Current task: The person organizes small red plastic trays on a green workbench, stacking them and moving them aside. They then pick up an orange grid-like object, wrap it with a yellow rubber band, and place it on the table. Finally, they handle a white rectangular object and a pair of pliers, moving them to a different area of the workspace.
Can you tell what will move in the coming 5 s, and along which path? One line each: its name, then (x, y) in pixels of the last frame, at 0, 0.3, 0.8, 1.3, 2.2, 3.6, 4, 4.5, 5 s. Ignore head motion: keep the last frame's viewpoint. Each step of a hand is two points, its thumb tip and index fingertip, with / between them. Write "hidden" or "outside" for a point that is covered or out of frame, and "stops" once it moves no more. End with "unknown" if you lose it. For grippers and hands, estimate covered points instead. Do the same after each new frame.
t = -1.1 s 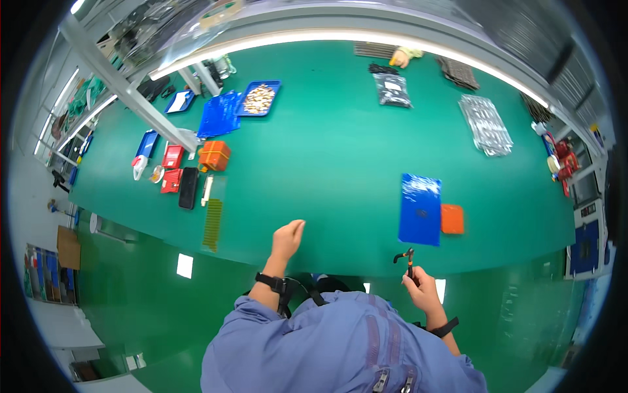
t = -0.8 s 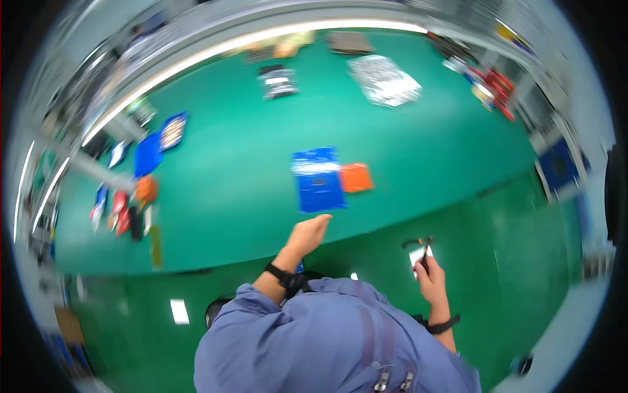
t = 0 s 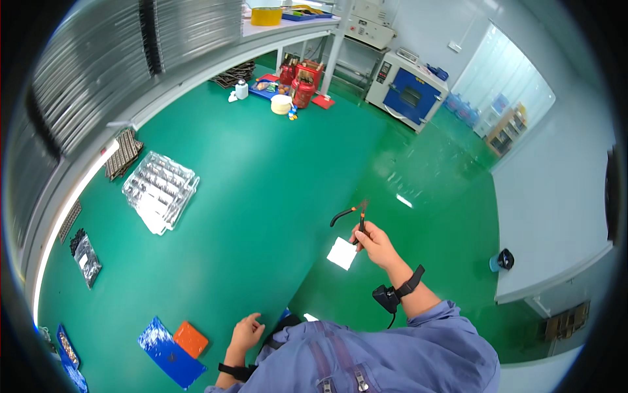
black-handled pliers with orange accents: (359, 213) (351, 111) (322, 81) (311, 89) stops
left hand: (262, 328)/(259, 316) (264, 308)/(260, 305) (295, 303)/(288, 305) (306, 299)/(298, 302) (322, 300)/(314, 304) (331, 299)/(324, 303) (330, 299)/(323, 303) (329, 296)/(322, 300) (332, 294)/(325, 298)
right hand: (357, 233)/(354, 233) (348, 124)/(346, 124) (321, 85)/(320, 84) (312, 94)/(312, 93) (313, 97)/(315, 92) (292, 128)/(292, 124) (294, 127)/(295, 126) (296, 122)/(295, 124) (294, 117)/(292, 119)

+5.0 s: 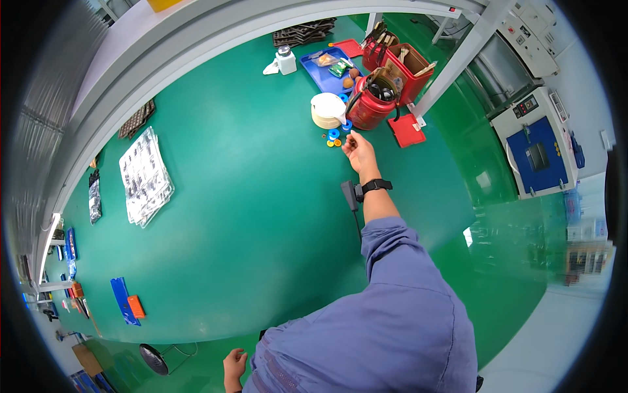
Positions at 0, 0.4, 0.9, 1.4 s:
right hand: (350, 134)/(346, 135) (322, 143)/(324, 144) (327, 166)/(330, 169) (339, 228)/(343, 218)

